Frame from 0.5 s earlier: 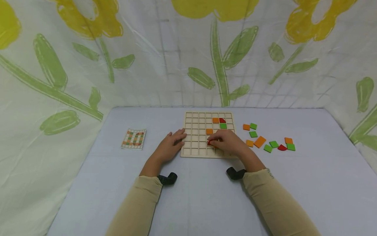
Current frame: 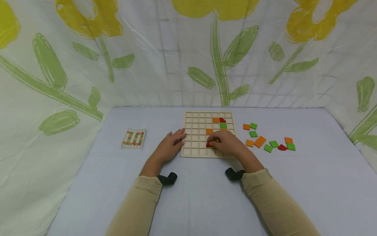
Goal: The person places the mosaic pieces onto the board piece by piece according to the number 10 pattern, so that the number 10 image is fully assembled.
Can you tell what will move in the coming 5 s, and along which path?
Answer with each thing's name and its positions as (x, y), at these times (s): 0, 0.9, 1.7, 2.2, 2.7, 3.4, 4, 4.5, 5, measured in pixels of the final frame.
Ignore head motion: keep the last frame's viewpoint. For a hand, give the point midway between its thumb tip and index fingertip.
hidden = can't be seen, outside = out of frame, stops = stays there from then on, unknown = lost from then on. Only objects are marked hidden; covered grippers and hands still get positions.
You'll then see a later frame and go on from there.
right hand: (206, 143) (206, 146) (208, 140) (205, 142) (206, 145) (228, 132) (248, 126) (243, 129) (247, 127)

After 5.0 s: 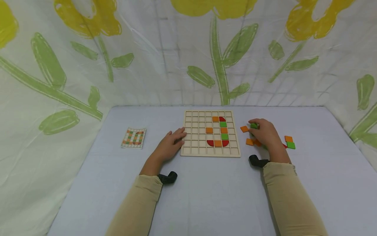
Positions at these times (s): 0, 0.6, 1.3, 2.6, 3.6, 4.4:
green square tile: (254, 125) (254, 128) (210, 132) (210, 136) stops
right hand: (246, 126) (247, 127) (207, 134) (237, 127) (242, 131) (250, 134)

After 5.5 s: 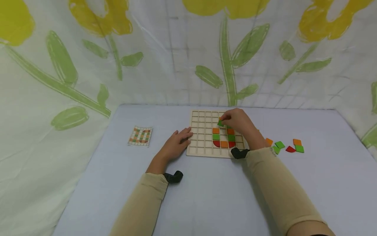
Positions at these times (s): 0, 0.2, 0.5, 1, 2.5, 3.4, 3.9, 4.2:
red quarter-circle tile: (290, 149) (290, 149) (290, 149) hidden (289, 147) (267, 133) (241, 123) (232, 117)
right hand: (219, 123) (213, 123) (213, 123) (233, 120) (286, 150) (266, 132) (239, 121) (229, 115)

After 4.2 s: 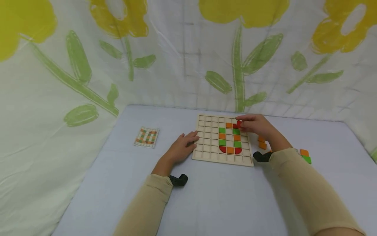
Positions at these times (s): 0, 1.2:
red quarter-circle tile: (239, 123) (222, 125)
right hand: (236, 121) (220, 124)

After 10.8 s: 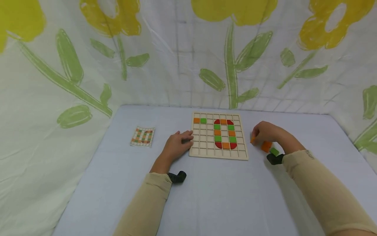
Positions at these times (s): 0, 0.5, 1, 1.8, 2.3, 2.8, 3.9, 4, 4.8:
orange square tile: (253, 139) (231, 125) (208, 125) (203, 127) stops
green square tile: (274, 151) (274, 151) (274, 151) (274, 151) (274, 151) (274, 151) (274, 150) (273, 150) (237, 133)
right hand: (253, 142) (228, 124) (206, 123) (202, 124) (207, 119) (244, 127) (271, 151) (271, 151) (235, 133)

